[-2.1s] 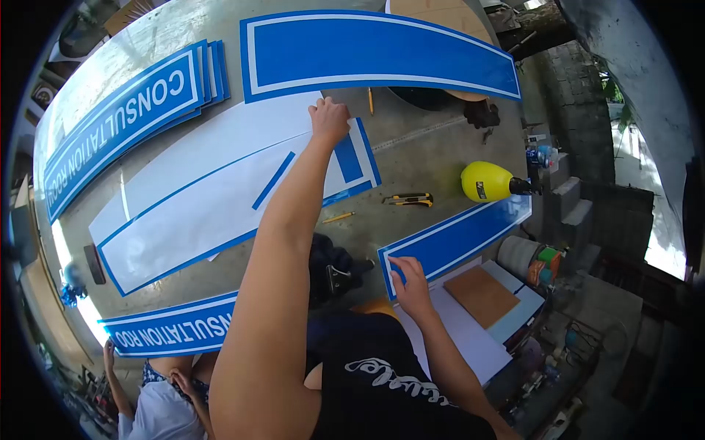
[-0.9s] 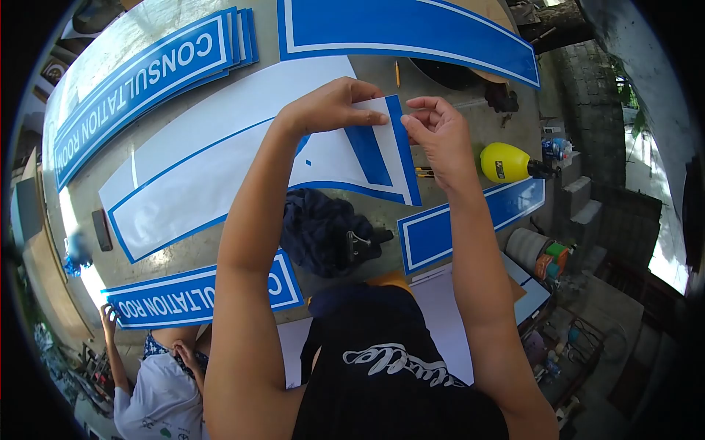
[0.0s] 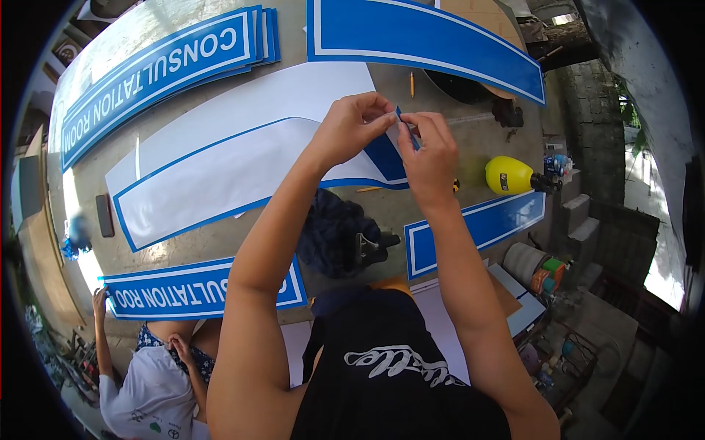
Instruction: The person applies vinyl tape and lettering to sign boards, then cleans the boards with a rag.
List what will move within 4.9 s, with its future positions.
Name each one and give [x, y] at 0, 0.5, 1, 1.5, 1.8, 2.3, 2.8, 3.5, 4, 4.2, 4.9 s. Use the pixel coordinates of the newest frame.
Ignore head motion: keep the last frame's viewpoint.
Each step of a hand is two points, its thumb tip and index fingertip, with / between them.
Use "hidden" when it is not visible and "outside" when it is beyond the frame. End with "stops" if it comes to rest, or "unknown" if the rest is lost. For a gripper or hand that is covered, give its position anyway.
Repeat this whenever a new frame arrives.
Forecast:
white backing sheet with blue vinyl border: [231, 176] [232, 179] [231, 180] [231, 180] [230, 179] [230, 177] [273, 162] stops
narrow blue vinyl strip: [413, 141] hidden hidden hidden [425, 162] [458, 157] [546, 231] [552, 317] [543, 329] [547, 322] [567, 289]
left hand: [394, 118]/[389, 115] [397, 129]/[396, 122] [399, 134]/[399, 129] [401, 139]/[402, 134] [400, 134]/[399, 127] [339, 90]/[338, 89] [444, 128]/[441, 108] [546, 319]/[553, 316] [541, 333]/[540, 329] [546, 326]/[545, 323] [558, 290]/[555, 289]
right hand: [403, 128]/[405, 120] [407, 131]/[411, 128] [412, 135]/[414, 131] [418, 137]/[419, 133] [429, 133]/[430, 134] [506, 164]/[506, 162] [567, 240]/[566, 236] [560, 327]/[562, 322] [547, 336]/[550, 333] [556, 327]/[556, 327] [580, 294]/[582, 294]

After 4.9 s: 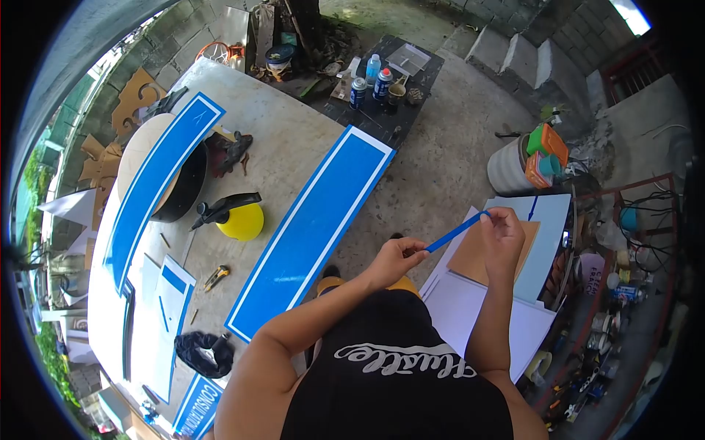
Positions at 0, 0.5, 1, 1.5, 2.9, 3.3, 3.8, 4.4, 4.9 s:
narrow blue vinyl strip: [454, 232] [473, 155] [435, 107] [381, 114] [368, 139] stops
left hand: [425, 256]/[427, 253] [463, 189]/[458, 190] [435, 138]/[432, 141] [397, 136]/[399, 140] [384, 148]/[388, 155] stops
right hand: [482, 217]/[487, 213] [485, 128]/[487, 125] [436, 80]/[437, 77] [367, 95]/[366, 94] [350, 128]/[350, 129] [351, 128]/[350, 128] [351, 128]/[350, 127] [351, 128]/[350, 127] [345, 123]/[345, 124]

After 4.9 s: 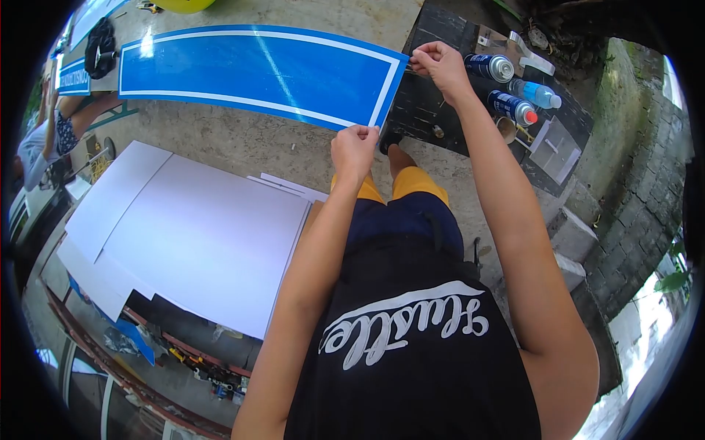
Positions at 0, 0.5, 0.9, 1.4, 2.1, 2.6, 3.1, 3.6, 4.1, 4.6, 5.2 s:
right hand: [413, 52]/[414, 52] [404, 59]/[406, 56] [403, 60]/[405, 55] [403, 60]/[406, 57] [403, 60]/[406, 56] [403, 60]/[406, 56] [403, 60]/[407, 56] [403, 60]/[407, 55] [402, 60]/[407, 55] [402, 59]/[406, 54] [398, 69]/[404, 56]

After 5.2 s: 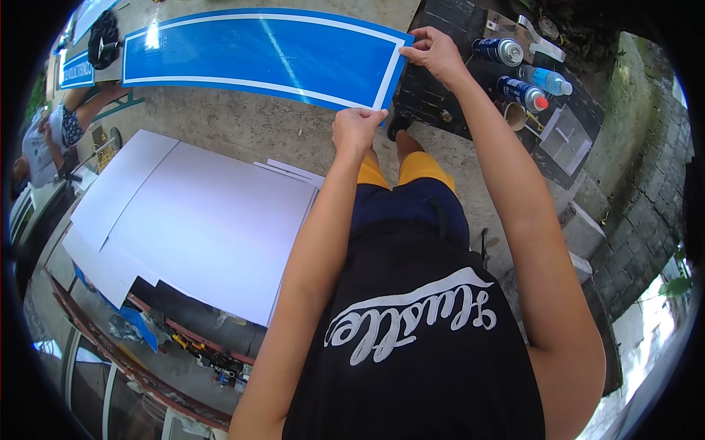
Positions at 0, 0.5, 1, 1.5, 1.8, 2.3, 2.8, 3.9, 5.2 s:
right hand: [403, 49]/[410, 37] [397, 65]/[402, 54] [394, 75]/[399, 64] [393, 74]/[398, 68] [396, 61]/[400, 62] [389, 84]/[394, 79] [388, 84]/[395, 80] [388, 89]/[394, 81] [386, 92]/[395, 85]

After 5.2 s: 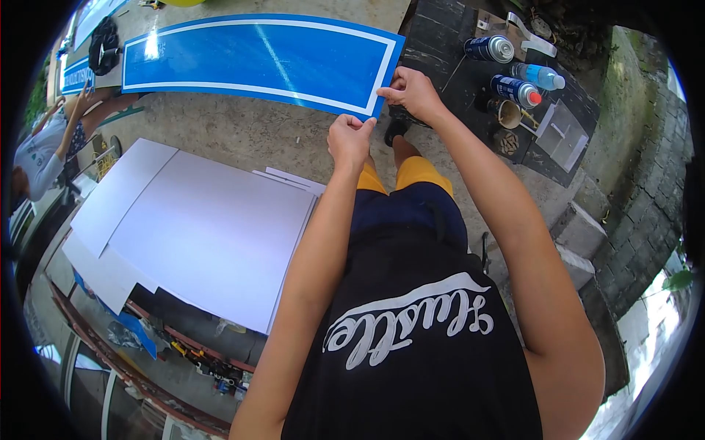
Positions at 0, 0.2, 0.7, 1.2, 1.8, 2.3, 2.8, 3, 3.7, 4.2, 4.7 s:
yellow and black utility knife: [152, 3] [152, 3] [152, 3] [152, 3] [152, 3] [152, 3] [152, 3] [152, 3] [144, 4] [138, 132] [193, 178]
left hand: [373, 121]/[360, 129] [373, 121]/[360, 129] [373, 121]/[361, 128] [371, 123]/[362, 129] [350, 151]/[343, 150] [263, 188]/[262, 187] [219, 209]/[223, 211] [223, 211]/[227, 214] [173, 189]/[178, 192] [178, 192]/[183, 194] [193, 163]/[198, 165]
right hand: [379, 92]/[388, 86] [377, 103]/[386, 97] [375, 110]/[383, 106] [375, 115]/[384, 110] [375, 116]/[386, 111] [391, 118]/[394, 112] [206, 112]/[211, 97] [148, 75]/[149, 65] [139, 15]/[142, 3] [133, 148]/[131, 132] [181, 197]/[182, 177]

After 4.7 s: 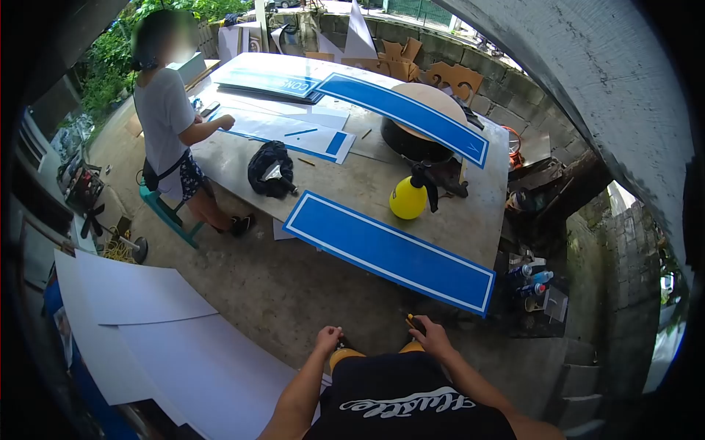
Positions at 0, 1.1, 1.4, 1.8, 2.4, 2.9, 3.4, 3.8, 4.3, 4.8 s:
yellow and black utility knife: [415, 323] [500, 271] [498, 265] [498, 267] [488, 299] [495, 312] stops
left hand: [339, 328]/[338, 333] [481, 317]/[472, 326] [479, 314]/[472, 322] [475, 313]/[476, 319] stops
right hand: [410, 332]/[415, 319] [495, 278]/[503, 272] [493, 272]/[499, 267] [494, 277]/[500, 269] [484, 310]/[492, 298] [502, 316]/[495, 305] stops

